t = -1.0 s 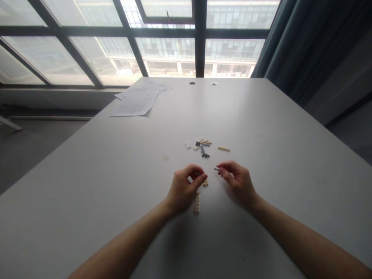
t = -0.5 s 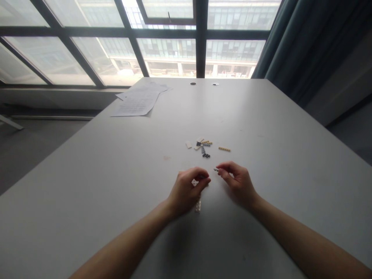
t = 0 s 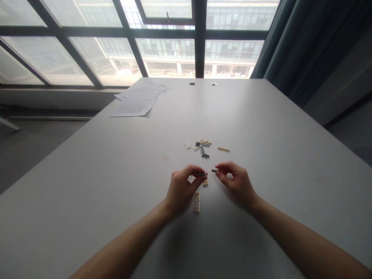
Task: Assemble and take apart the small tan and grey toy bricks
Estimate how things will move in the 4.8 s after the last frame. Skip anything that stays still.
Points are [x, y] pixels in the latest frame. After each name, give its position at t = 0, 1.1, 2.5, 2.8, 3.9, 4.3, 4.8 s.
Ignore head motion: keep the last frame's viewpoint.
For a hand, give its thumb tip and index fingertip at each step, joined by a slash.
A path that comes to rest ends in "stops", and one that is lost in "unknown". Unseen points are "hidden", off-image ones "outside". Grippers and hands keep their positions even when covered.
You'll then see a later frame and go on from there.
small grey toy plate: [214, 170] [214, 169] [216, 169] [215, 170] [213, 179] [213, 182] hidden
small grey toy plate: [206, 174] [216, 194] [216, 195] [219, 208] [212, 196] [209, 192] [212, 190]
left hand: [206, 177]/[204, 174] [218, 198]/[211, 192] [214, 195]/[213, 196] [212, 195]/[213, 197] [206, 190]/[208, 192] [214, 198]/[207, 191] [212, 191]/[207, 194]
right hand: [217, 173]/[216, 169] [219, 173]/[216, 171] [219, 172]/[217, 171] [219, 172]/[217, 171] [215, 185]/[212, 185] [215, 183]/[214, 186] [215, 183]/[216, 186]

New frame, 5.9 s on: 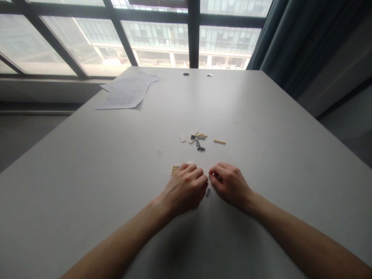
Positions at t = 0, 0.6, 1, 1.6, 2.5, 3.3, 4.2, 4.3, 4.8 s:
small grey toy plate: hidden hidden hidden hidden hidden [210, 179] [211, 174] stops
small grey toy plate: [208, 192] hidden hidden hidden [209, 186] [208, 182] [209, 175] [209, 173] [208, 172]
left hand: [206, 183]/[202, 187] [208, 192]/[206, 190] [210, 190]/[206, 186] [210, 189]/[209, 188] [211, 188]/[209, 185] [209, 184]/[206, 182] [185, 155]/[183, 161] stops
right hand: [212, 176]/[210, 178] [215, 176]/[210, 177] [213, 177]/[208, 176] [213, 179]/[209, 178] [214, 178]/[208, 178] [215, 182]/[208, 178] [211, 180]/[208, 175] [211, 176]/[209, 173] [210, 176]/[208, 170]

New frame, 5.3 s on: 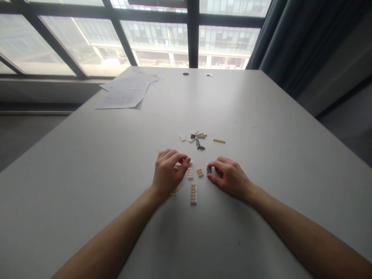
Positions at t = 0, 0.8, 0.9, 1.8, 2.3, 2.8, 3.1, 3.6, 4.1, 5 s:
left hand: [189, 159]/[187, 163] [201, 172]/[199, 175] [201, 172]/[199, 175] [201, 173]/[200, 176] [202, 174]/[200, 176] [202, 174]/[200, 176] [202, 174]/[200, 176] [201, 174]/[200, 176] [188, 159]/[188, 163] [213, 141]/[215, 136]

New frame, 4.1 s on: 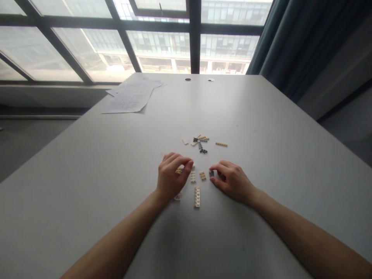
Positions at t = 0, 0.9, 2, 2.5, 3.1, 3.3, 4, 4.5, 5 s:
long narrow tan toy plate: [221, 144] [221, 144] [206, 177] [215, 195] [214, 193] [213, 195] [200, 197] stops
left hand: [191, 163]/[191, 166] [216, 145]/[217, 140] [203, 169]/[202, 172] [202, 196]/[203, 197] [216, 227]/[216, 207] [205, 217]/[208, 200] [197, 218]/[203, 207] [192, 212]/[198, 204] [187, 191]/[191, 186]
right hand: [213, 178]/[210, 172] [212, 174]/[212, 174] [208, 182]/[212, 182] [218, 208]/[219, 206] [225, 198]/[219, 190] [219, 200]/[212, 190] [206, 203]/[201, 194] [208, 201]/[202, 193] [206, 200]/[202, 196]

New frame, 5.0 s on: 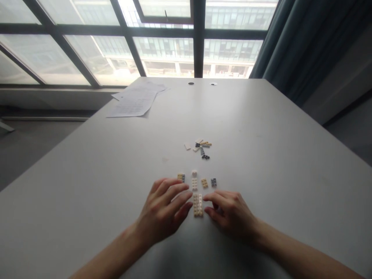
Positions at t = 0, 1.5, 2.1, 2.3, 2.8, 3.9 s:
left hand: [188, 199]/[193, 194] [222, 185]/[220, 188] [209, 185]/[208, 181] [209, 185]/[207, 183] [209, 184]/[206, 184] [211, 188]/[207, 186]
right hand: [208, 209]/[203, 204] [223, 187]/[224, 178] [224, 185]/[225, 183] [223, 187]/[223, 186] [222, 190]/[222, 192] [222, 189]/[222, 188]

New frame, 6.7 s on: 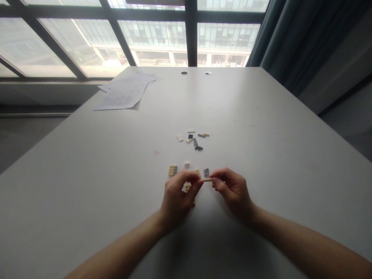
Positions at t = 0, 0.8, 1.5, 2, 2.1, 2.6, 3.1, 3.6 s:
short narrow tan toy plate: [207, 180] [209, 182] [209, 184] [210, 187] [210, 187] [208, 184] [205, 182] [206, 181]
left hand: [200, 181]/[199, 183] [203, 185]/[201, 187] [207, 188]/[205, 190] [209, 191]/[207, 193] [210, 192]/[209, 195] [208, 190]/[208, 192] [204, 186]/[206, 187] [202, 184]/[205, 182]

